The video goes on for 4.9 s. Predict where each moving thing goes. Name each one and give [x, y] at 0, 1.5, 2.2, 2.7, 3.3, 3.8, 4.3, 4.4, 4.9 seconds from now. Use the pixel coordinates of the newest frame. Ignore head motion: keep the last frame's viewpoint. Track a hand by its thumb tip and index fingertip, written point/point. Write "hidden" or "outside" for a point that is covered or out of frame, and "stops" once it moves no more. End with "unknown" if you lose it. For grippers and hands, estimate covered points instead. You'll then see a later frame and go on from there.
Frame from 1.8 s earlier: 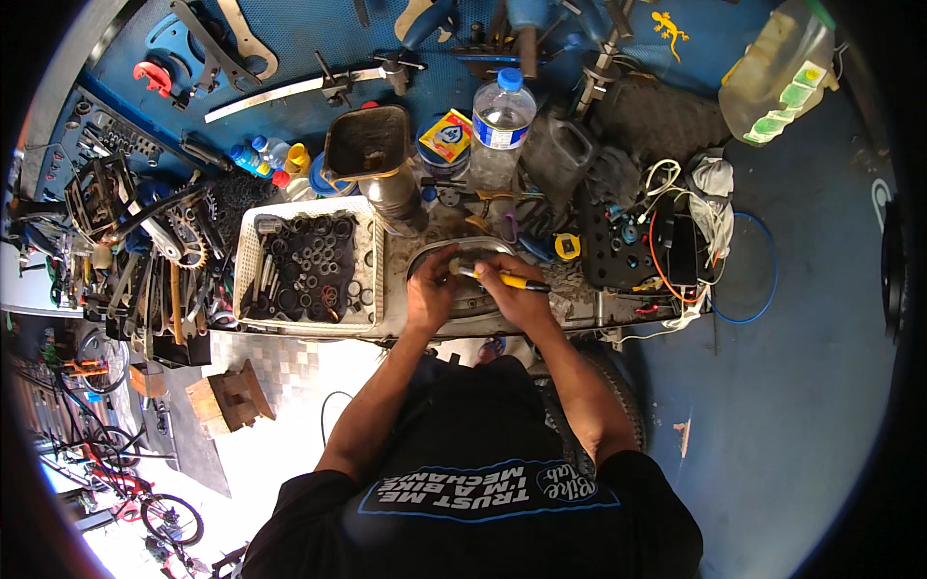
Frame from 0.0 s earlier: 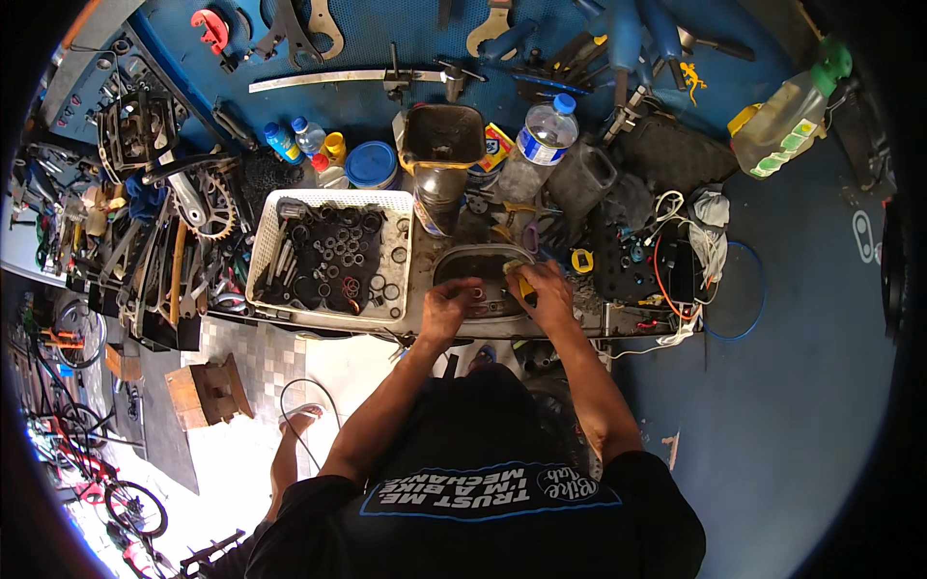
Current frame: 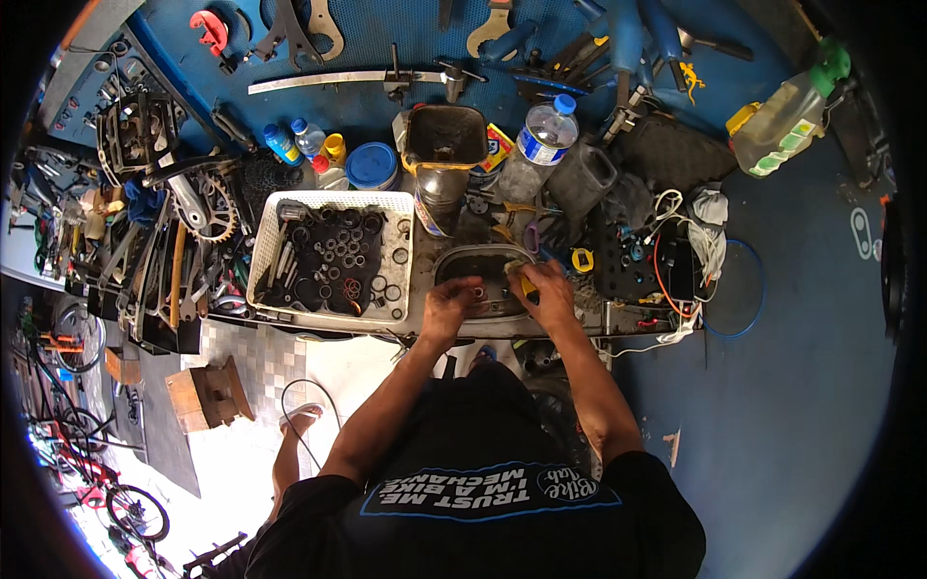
yellow-handled brush: [524, 287] [522, 261] [530, 270] [534, 262] [529, 268] [525, 275] [517, 258] [519, 255] [524, 269]
small metal ring: [477, 292] [472, 276] [472, 290] [476, 277] [475, 282] [466, 280] [479, 273] [478, 274] [469, 274]
left hand: [475, 289]/[477, 281] [472, 285]/[470, 275] [472, 286]/[469, 276] [478, 280]/[470, 268] [475, 284]/[469, 274] [457, 279]/[462, 273] [475, 277]/[473, 271] [479, 280]/[478, 272] [465, 272]/[464, 259]
right hand: [515, 280]/[520, 273] [503, 264]/[505, 263] [517, 271]/[522, 265] [515, 259]/[515, 257] [509, 274]/[509, 268] [506, 279]/[503, 267] [494, 259]/[499, 265] [497, 251]/[500, 263] [511, 276]/[507, 266]

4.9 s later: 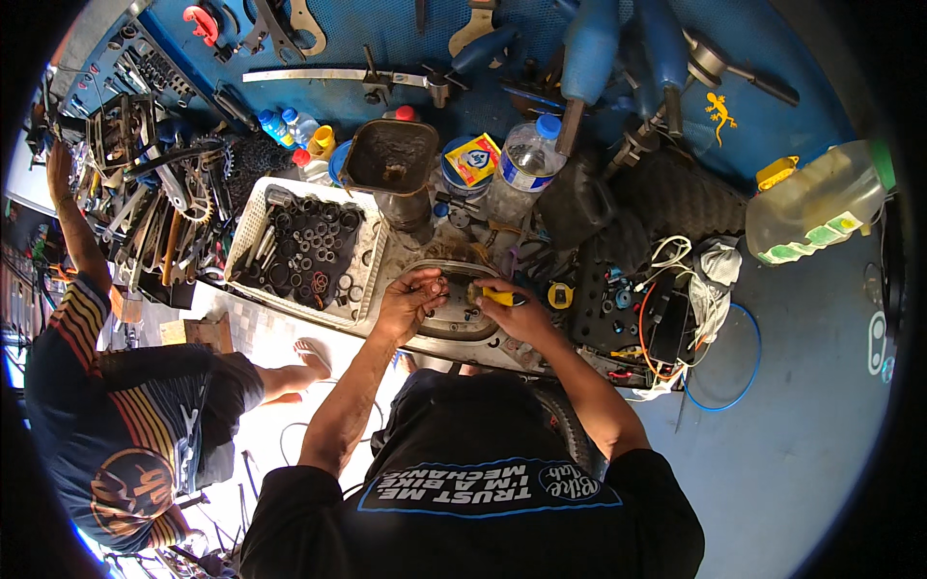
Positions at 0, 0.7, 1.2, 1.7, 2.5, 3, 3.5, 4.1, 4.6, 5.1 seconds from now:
yellow-handled brush: [497, 295] [483, 315] [484, 280] [496, 294] [485, 324] [504, 319] [499, 314] [500, 312] [502, 293] [493, 302]
left hand: [435, 287]/[437, 273] [439, 290]/[446, 283] [445, 298]/[447, 290] [438, 295]/[438, 283] [443, 306]/[446, 297] [437, 316]/[440, 306] [343, 267]/[338, 267] [430, 314]/[426, 310] [439, 292]/[440, 274] [438, 286]/[439, 262]
right hand: [480, 300]/[481, 288] [463, 310]/[467, 296] [460, 278]/[469, 285] [477, 288]/[487, 289] [475, 322]/[472, 307] [491, 318]/[494, 302] [484, 309]/[488, 293] [483, 310]/[488, 293] [484, 295]/[486, 290] [472, 293]/[475, 291]

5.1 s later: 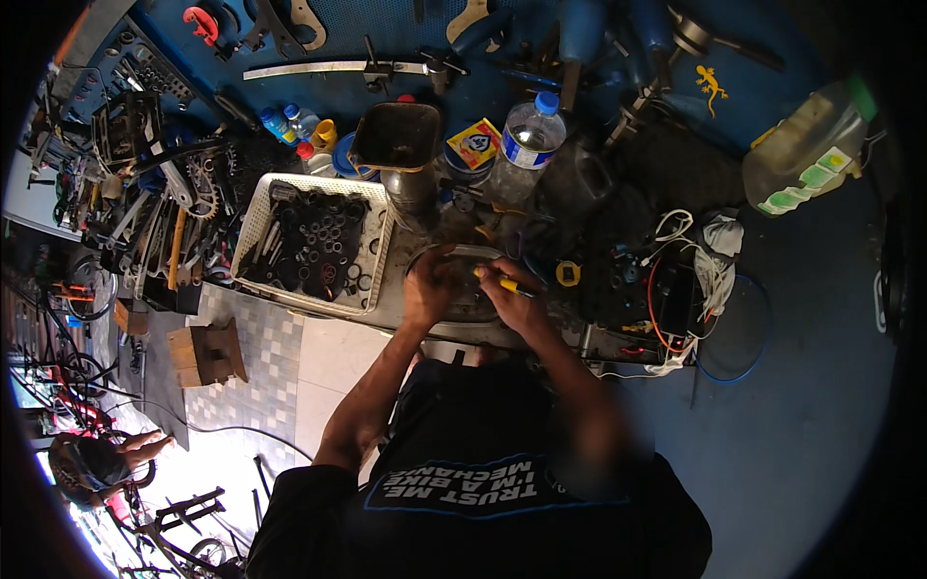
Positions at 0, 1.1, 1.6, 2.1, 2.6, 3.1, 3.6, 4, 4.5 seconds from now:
small dark metal part: [453, 263] [451, 275] [449, 264] [452, 266] [447, 270] [443, 270] [448, 285] [455, 290] [452, 270]
left hand: [447, 271]/[447, 247] [446, 278]/[454, 270] [444, 276]/[445, 249] [442, 273]/[445, 256] [445, 277]/[451, 265] [441, 274]/[443, 263] [440, 282]/[446, 275] [445, 289]/[452, 280] [448, 277]/[443, 243]

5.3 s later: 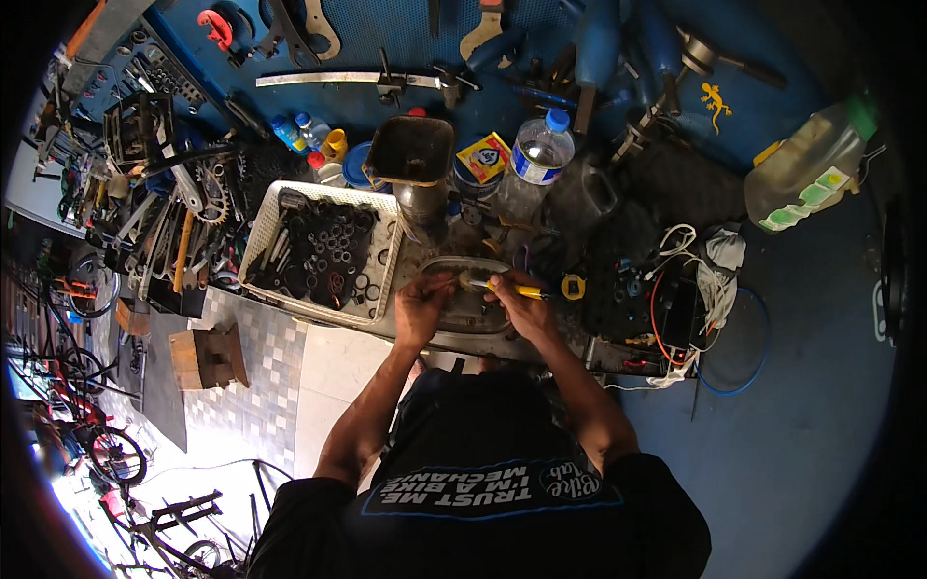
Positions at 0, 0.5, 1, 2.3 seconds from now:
yellow-handled brush: [510, 288] [509, 304] [513, 298] [540, 313]
left hand: [449, 287]/[447, 277] [459, 297]/[461, 286] [457, 290]/[456, 282] [489, 313]/[495, 300]
right hand: [491, 276]/[488, 287] [498, 303]/[503, 292] [495, 296]/[498, 290] [526, 307]/[529, 304]

